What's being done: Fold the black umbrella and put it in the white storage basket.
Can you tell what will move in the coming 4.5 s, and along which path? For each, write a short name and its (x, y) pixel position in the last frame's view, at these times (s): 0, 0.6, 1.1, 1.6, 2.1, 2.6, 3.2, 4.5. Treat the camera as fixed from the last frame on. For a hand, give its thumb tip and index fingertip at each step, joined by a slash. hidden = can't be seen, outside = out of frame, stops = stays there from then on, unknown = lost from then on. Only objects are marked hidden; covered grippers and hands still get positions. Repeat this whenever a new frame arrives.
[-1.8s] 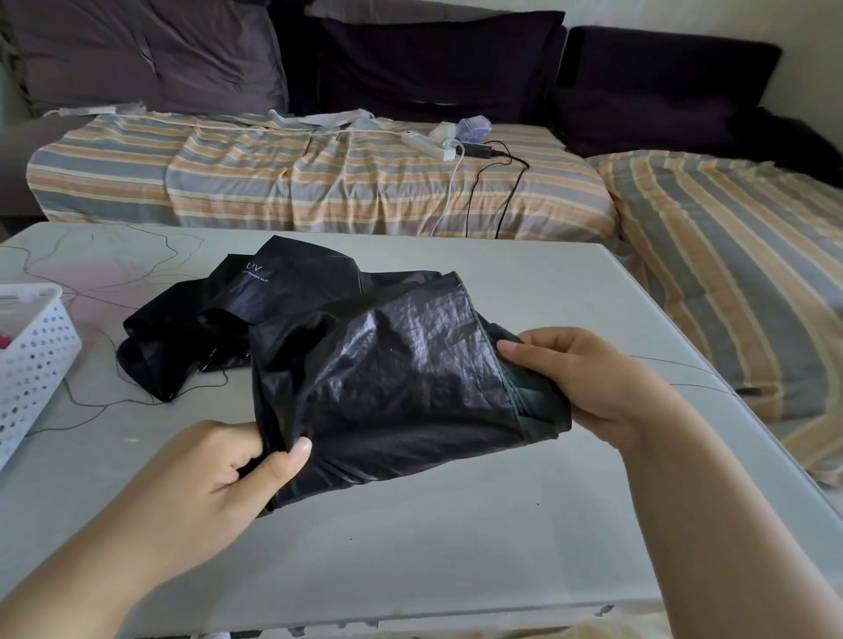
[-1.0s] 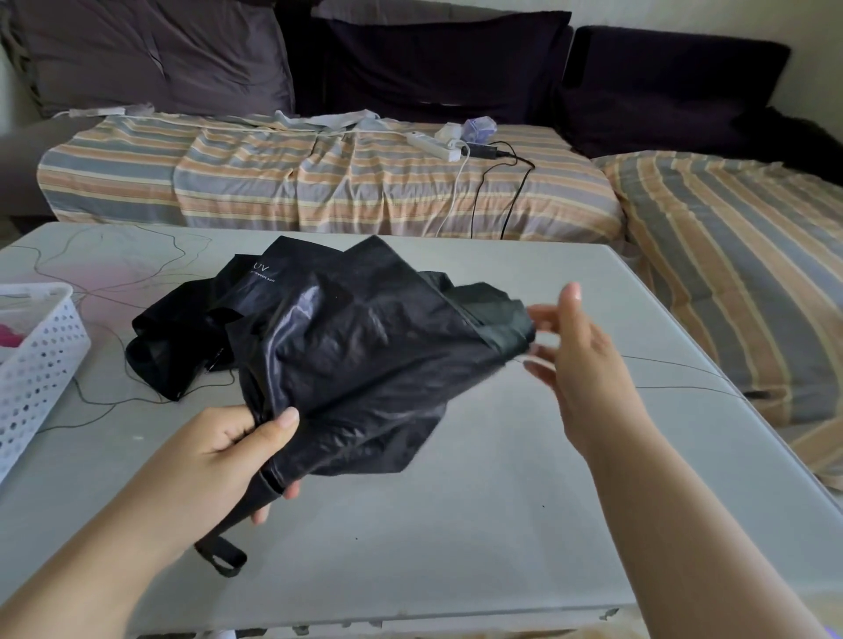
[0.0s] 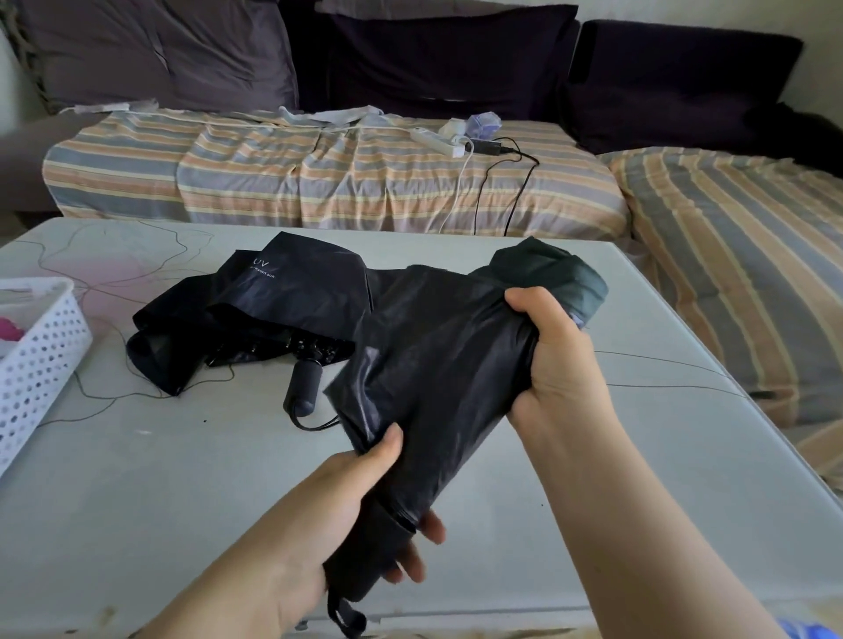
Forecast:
black umbrella with green tip: (454, 375) (464, 377) (472, 366) (468, 378) (465, 377) (464, 370) (463, 376) (494, 379)
left hand: (412, 432)/(447, 495) (404, 425)/(437, 491) (407, 385)/(361, 412) (390, 410)/(396, 388) (375, 405)/(389, 389) (310, 373)/(308, 388) (370, 381)/(369, 404) (445, 439)/(497, 517)
right hand: (493, 294)/(490, 287) (501, 293)/(518, 284) (505, 296)/(517, 278) (504, 300)/(498, 288) (498, 303)/(496, 293) (505, 302)/(501, 298) (497, 305)/(495, 294) (526, 292)/(511, 275)

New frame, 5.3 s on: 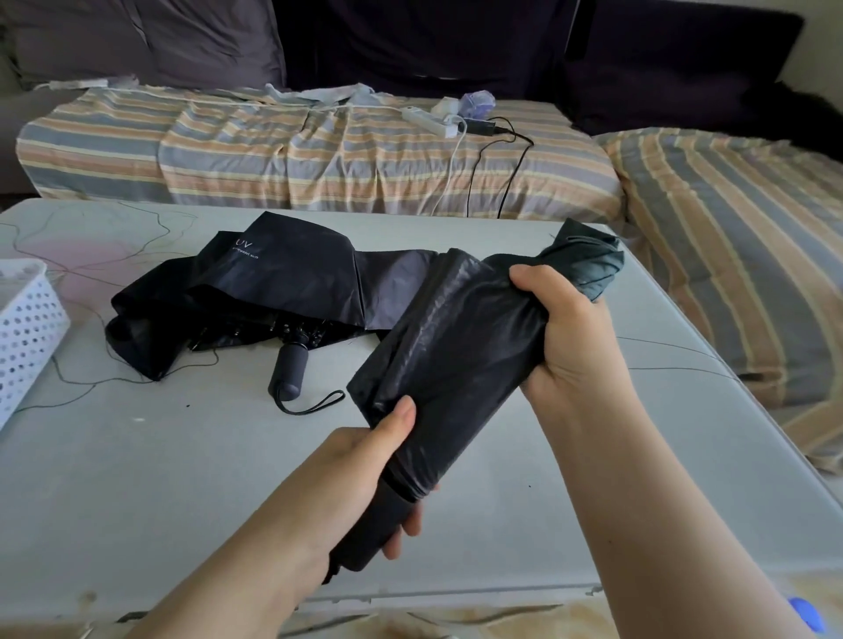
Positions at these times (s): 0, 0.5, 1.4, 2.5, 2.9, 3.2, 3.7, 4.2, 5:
black umbrella with green tip: (468, 362) (463, 364) (463, 363) (433, 374) (437, 370) (443, 373) (441, 380) (439, 377) (401, 380)
left hand: (422, 400)/(430, 493) (413, 392)/(388, 473) (439, 404)/(415, 460) (420, 400)/(414, 480) (445, 406)/(444, 389) (402, 393)/(437, 407) (409, 417)/(437, 434) (428, 411)/(436, 443) (404, 386)/(367, 334)
right hand: (500, 274)/(509, 259) (500, 287)/(525, 286) (502, 274)/(531, 279) (433, 288)/(422, 286) (424, 298)/(436, 288) (422, 291)/(423, 283) (426, 298)/(439, 303) (426, 284)/(430, 291) (384, 315)/(396, 315)

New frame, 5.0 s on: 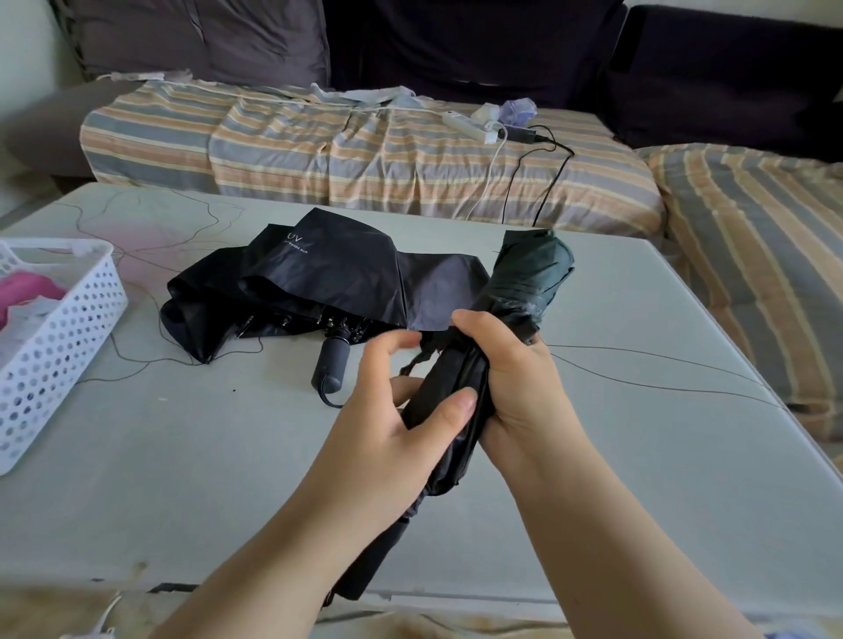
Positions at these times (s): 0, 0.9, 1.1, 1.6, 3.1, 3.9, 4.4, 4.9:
black umbrella with green tip: (461, 382) (427, 392) (404, 378) (355, 370) (406, 418) (400, 416) (394, 406) (300, 366)
left hand: (468, 389)/(435, 335) (450, 437)/(470, 378) (419, 427)/(441, 373) (386, 400)/(395, 351) (423, 441)/(455, 364) (394, 445)/(407, 347) (399, 440)/(388, 417) (332, 407)/(328, 362)
right hand: (445, 317)/(455, 318) (437, 321)/(425, 324) (467, 298)/(405, 338) (453, 395)/(433, 356) (428, 378)/(425, 378) (415, 388)/(414, 386) (415, 358)/(413, 366) (339, 299)/(333, 303)

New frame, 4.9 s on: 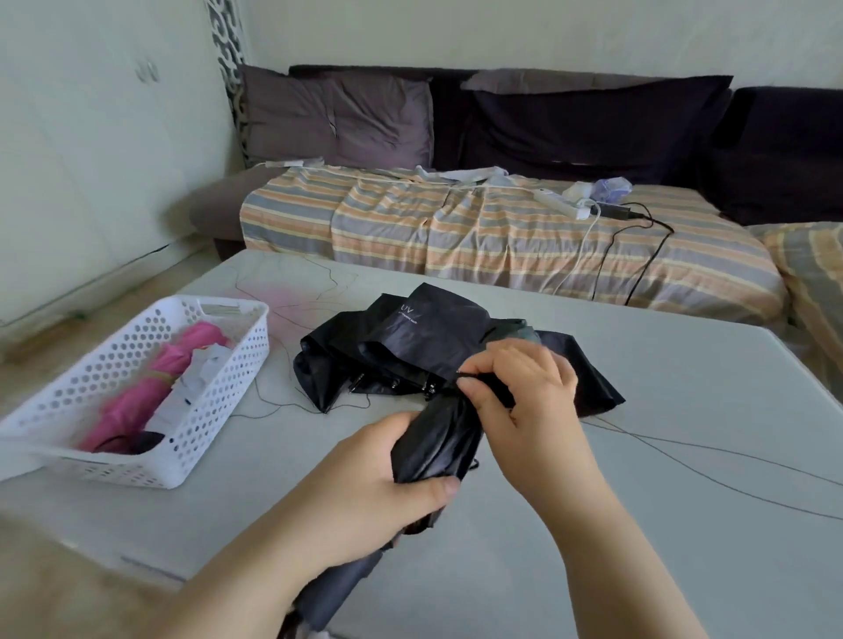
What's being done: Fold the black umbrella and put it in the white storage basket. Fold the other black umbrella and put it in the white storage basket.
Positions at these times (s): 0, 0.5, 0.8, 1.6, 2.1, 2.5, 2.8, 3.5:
black umbrella with green tip: (435, 441) outside (35, 347) (277, 333) stops
black umbrella with UV logo: (428, 340) (428, 340) (428, 340) (439, 349) (436, 271) (549, 360) (555, 353) (569, 365)
left hand: (459, 482)/(454, 439) (134, 374)/(131, 342) (119, 386)/(122, 351) (371, 394)/(365, 378) (490, 390)/(473, 383) (545, 474)/(558, 469) (540, 474)/(557, 465) (570, 495)/(545, 460)
right hand: (465, 383)/(459, 385) (197, 320)/(227, 285) (253, 370)/(255, 360) (410, 417)/(426, 433) (443, 437)/(462, 453) (576, 371)/(641, 387) (685, 361)/(750, 379) (578, 391)/(593, 380)

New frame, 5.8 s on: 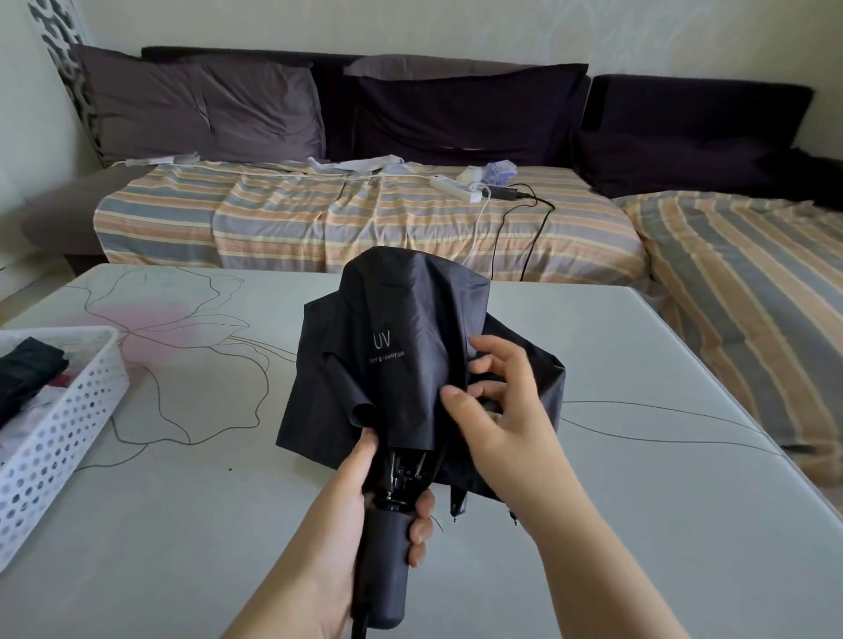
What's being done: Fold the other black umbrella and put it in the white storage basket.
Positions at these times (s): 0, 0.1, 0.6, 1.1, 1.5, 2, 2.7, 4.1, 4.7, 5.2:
black umbrella with UV logo: (411, 375) (412, 376) (393, 375) (373, 377) (363, 370) (346, 360) (335, 356) (377, 381) (358, 381) (412, 433)
right hand: (440, 391)/(456, 349) (440, 394)/(445, 372) (503, 366)/(494, 368) (402, 422)/(409, 395) (378, 411)/(383, 415) (494, 407)/(474, 388) (522, 427)/(496, 363) (502, 313)/(488, 323) (512, 339)/(525, 324) (461, 359)/(498, 360)

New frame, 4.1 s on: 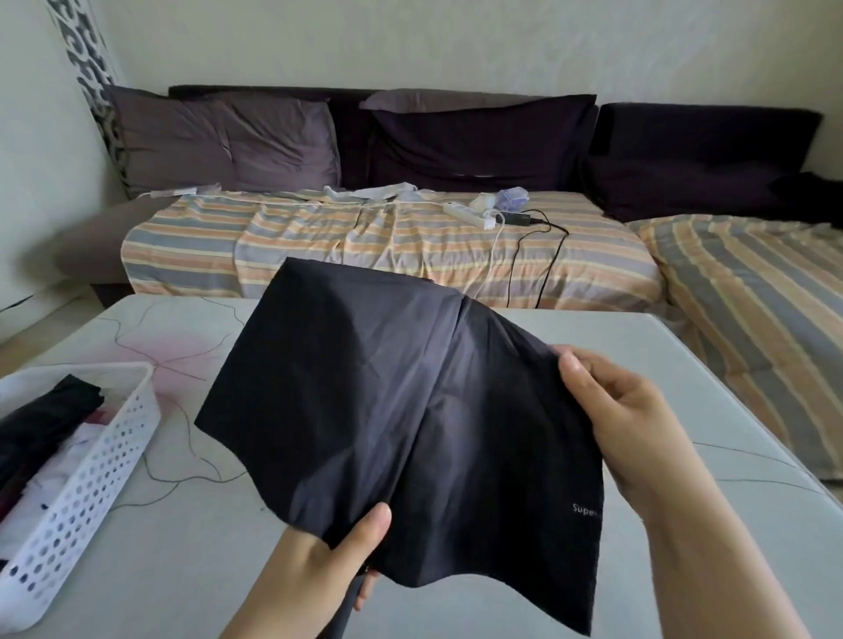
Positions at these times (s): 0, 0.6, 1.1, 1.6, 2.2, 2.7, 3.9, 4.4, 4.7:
black umbrella with UV logo: (421, 428) (403, 429) (454, 480) (450, 449) (386, 422) (364, 565) (426, 562) (422, 521) (425, 516)
left hand: (400, 502)/(366, 585) (373, 509)/(339, 598) unknown
right hand: (544, 358)/(528, 367) (554, 384)/(568, 370) (507, 408)/(535, 400) (493, 419)/(502, 358) (398, 465)/(400, 387) (430, 610)/(448, 440) (569, 562)/(546, 549) (618, 579)/(608, 537) (675, 515)/(684, 519)

